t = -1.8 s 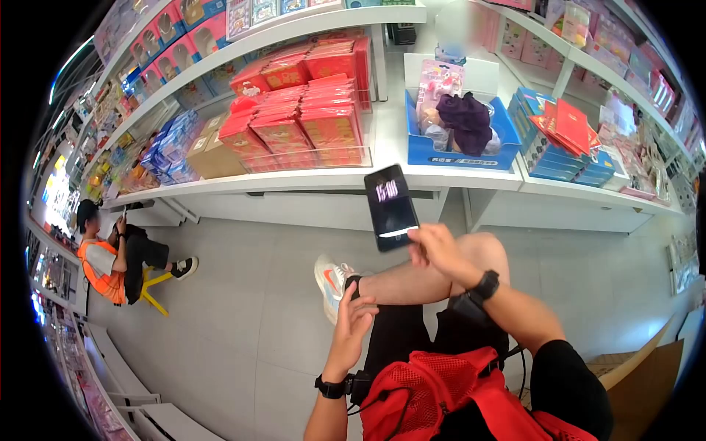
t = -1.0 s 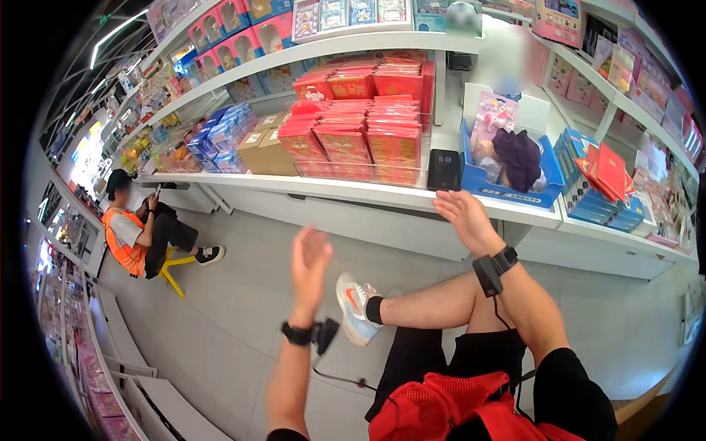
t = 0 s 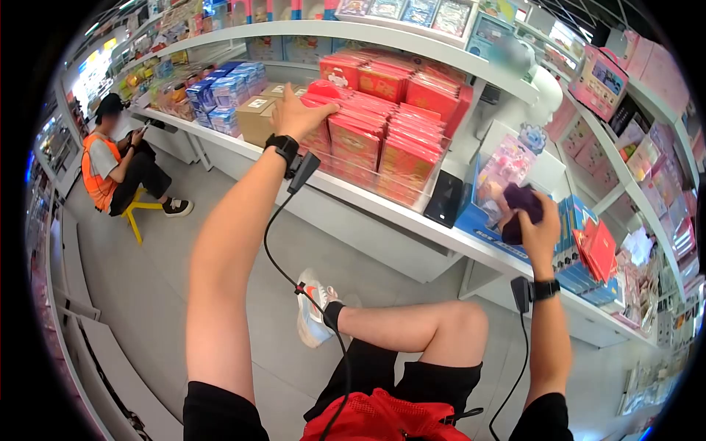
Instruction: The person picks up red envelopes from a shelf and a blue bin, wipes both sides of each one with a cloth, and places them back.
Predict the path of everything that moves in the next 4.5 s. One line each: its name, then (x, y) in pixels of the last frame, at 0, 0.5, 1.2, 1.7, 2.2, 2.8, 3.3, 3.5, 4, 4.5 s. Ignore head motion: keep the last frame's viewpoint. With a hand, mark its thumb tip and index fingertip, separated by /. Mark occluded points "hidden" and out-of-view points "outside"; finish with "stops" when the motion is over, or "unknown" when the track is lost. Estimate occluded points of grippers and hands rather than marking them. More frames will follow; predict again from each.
purple cloth: (521, 209) (462, 286) (447, 296) (446, 297) (449, 297) (458, 295) (466, 296) (466, 297) (476, 302) (474, 305)
stack of red envelopes: (323, 92) (327, 91) (321, 93) (329, 91) (326, 89) (381, 58) (402, 62) (530, 150) (533, 216) (534, 226)
left hand: (335, 106)/(284, 81) (339, 105)/(317, 104) (341, 81)/(303, 78) (352, 89)/(314, 75) (350, 97)/(319, 74) (421, 34)/(376, 6) (431, 79)/(402, 12) (520, 166)/(569, 137) (531, 237)/(545, 184) (541, 229)/(547, 175)
right hand: (524, 207)/(535, 190) (485, 278)/(466, 273) (468, 292)/(458, 274) (463, 295)/(456, 274) (470, 297)/(462, 275) (480, 293)/(471, 274) (485, 297)/(481, 279) (483, 298)/(481, 280) (492, 301)/(492, 288) (491, 303)/(489, 288)

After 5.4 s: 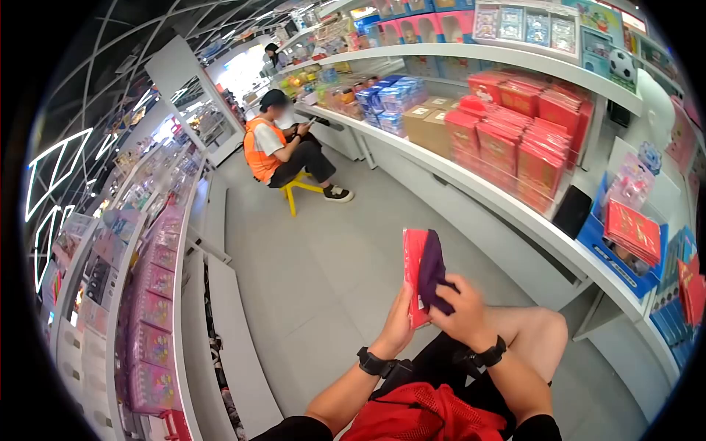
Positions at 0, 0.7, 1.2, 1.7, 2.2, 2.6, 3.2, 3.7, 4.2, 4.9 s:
purple cloth: (434, 272) (461, 296) (441, 318) (440, 310) (447, 321) (443, 329) (414, 343) (449, 322) (446, 313) (440, 319)
red envelope pack with gold lettering: (416, 276) (445, 292) (439, 273) (428, 304) (401, 280) (427, 321) (404, 294) (439, 298) (416, 287) (417, 286)
left hand: (405, 280)/(426, 269) (435, 304)/(437, 289) (426, 280)/(437, 270) (421, 307)/(425, 298) (377, 276)/(400, 269) (427, 316)/(438, 311) (384, 281)/(412, 275) (430, 296)/(445, 292) (361, 282)/(407, 260) (364, 283)/(404, 255)
right hand: (433, 304)/(434, 284) (462, 292)/(465, 267) (439, 332)/(433, 316) (440, 307)/(443, 296) (452, 306)/(448, 296) (444, 323)/(443, 310) (417, 351)/(412, 338) (445, 320)/(448, 305) (448, 303)/(442, 294) (445, 304)/(434, 297)

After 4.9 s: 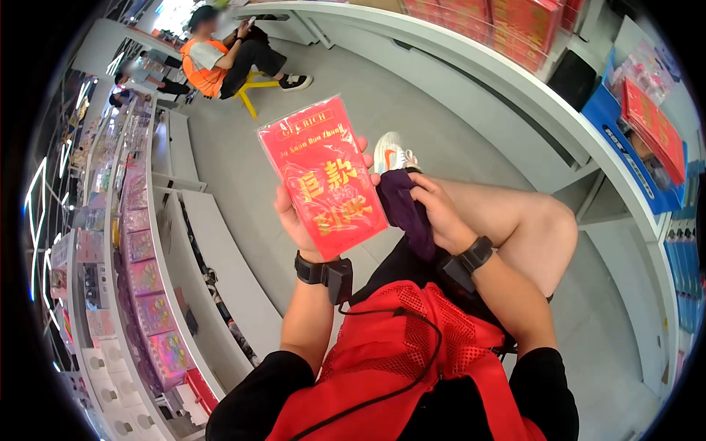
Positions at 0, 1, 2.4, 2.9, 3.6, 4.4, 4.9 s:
purple cloth: (404, 207) (537, 340) (545, 210) (541, 214) (447, 167) (420, 171) (435, 193)
red envelope pack with gold lettering: (323, 176) (508, 230) hidden hidden hidden hidden hidden
red envelope pack with gold lettering: (655, 126) (655, 126) (655, 126) (667, 134) (406, 202) (389, 204) (401, 194)
left hand: (269, 183)/(328, 129) (523, 241)/(551, 214) (648, 119)/(643, 70) (664, 160)/(662, 77) (383, 206)/(421, 203) (365, 200)/(401, 194) (389, 196)/(384, 180)
right hand: (408, 186)/(393, 178) (553, 316)/(551, 284) (562, 189)/(554, 181) (562, 190)/(552, 179) (446, 160)/(449, 145) (418, 164)/(423, 148) (438, 168)/(430, 161)

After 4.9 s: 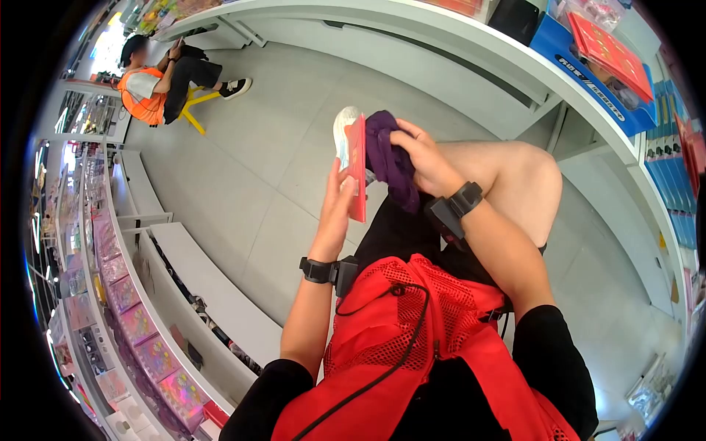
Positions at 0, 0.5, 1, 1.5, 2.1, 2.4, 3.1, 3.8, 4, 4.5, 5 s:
purple cloth: (389, 157) (385, 147) (384, 189) (347, 229) (407, 181) (401, 150) (384, 180) (400, 188) (409, 171) (368, 182) (374, 199)
red envelope pack with gold lettering: (356, 168) (367, 178) (342, 177) (317, 171) (336, 176) (362, 198) (332, 183) (317, 160) (327, 172) (336, 166) (356, 185)
left hand: (342, 172)/(335, 158) (344, 186)/(377, 167) (313, 189)/(344, 162) (285, 171)/(326, 147) (351, 209)/(302, 141) (359, 223)/(346, 150) (309, 163)/(303, 151) (288, 179)/(268, 153) (297, 185)/(284, 162) (317, 168)/(315, 145) (343, 172)/(349, 142)
right hand: (386, 130)/(376, 125) (383, 165)/(383, 144) (383, 191)/(372, 161) (368, 242)/(349, 234) (409, 184)/(392, 167) (404, 146)/(392, 119) (378, 181)/(368, 158) (392, 174)/(368, 149) (401, 156)/(384, 134) (369, 189)/(359, 168) (373, 200)/(361, 181)

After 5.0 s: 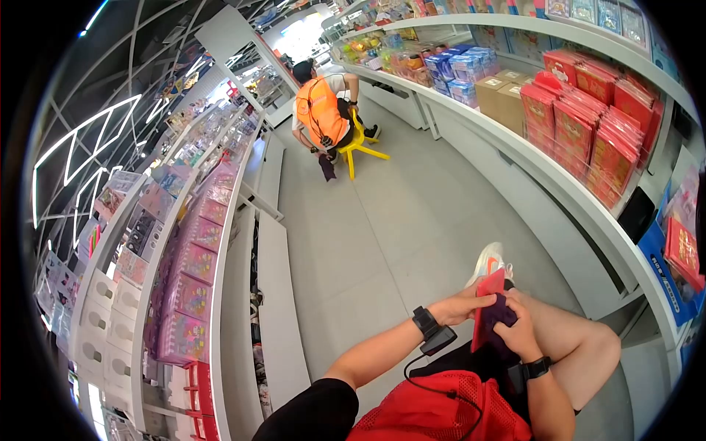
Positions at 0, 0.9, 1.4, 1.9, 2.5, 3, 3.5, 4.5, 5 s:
purple cloth: (498, 321) (481, 318) (517, 351) (616, 433) hidden hidden (645, 394) (484, 306) (478, 296)
red envelope pack with gold lettering: (487, 305) (467, 288) (462, 299) (647, 360) hidden hidden hidden hidden hidden
red envelope pack with gold lettering: (684, 249) (684, 249) (684, 249) (684, 249) (684, 249) (684, 249) (695, 243) (483, 261) (468, 273)
left hand: (493, 293)/(499, 274) (472, 263)/(477, 270) (433, 265)/(494, 246) (590, 293)/(597, 295) (594, 299)/(599, 294) (682, 281)/(695, 224) (689, 276)/(697, 207) (473, 268)/(496, 270) (454, 278)/(478, 276)
right hand: (496, 321)/(496, 305) (480, 332)/(478, 317) (519, 315)/(503, 322) (650, 401)/(645, 395) unknown

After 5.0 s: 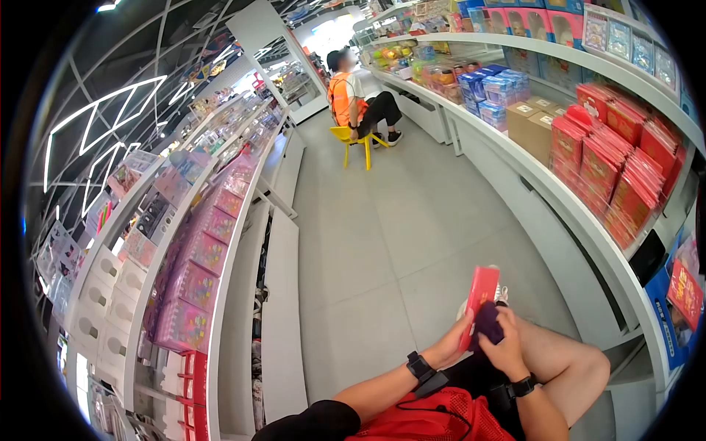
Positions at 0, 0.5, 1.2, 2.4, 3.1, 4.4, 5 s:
purple cloth: (488, 324) (509, 313) (504, 318) (498, 327) (473, 347) (521, 315) (520, 310)
red envelope pack with gold lettering: (480, 300) (486, 325) (486, 317) (487, 316) (487, 295) (485, 345) (486, 342)
left hand: (468, 305)/(490, 305) (485, 326)/(493, 317) (480, 314)/(491, 306) (489, 320)/(494, 301) (476, 298)/(484, 283) (485, 324)/(503, 326) (489, 329)/(496, 312)
right hand: (481, 333)/(490, 318) (502, 319)/(512, 301) (499, 321)/(509, 307) (490, 330)/(499, 315) (468, 350)/(477, 335) (527, 309)/(536, 287) (519, 317)/(536, 293)

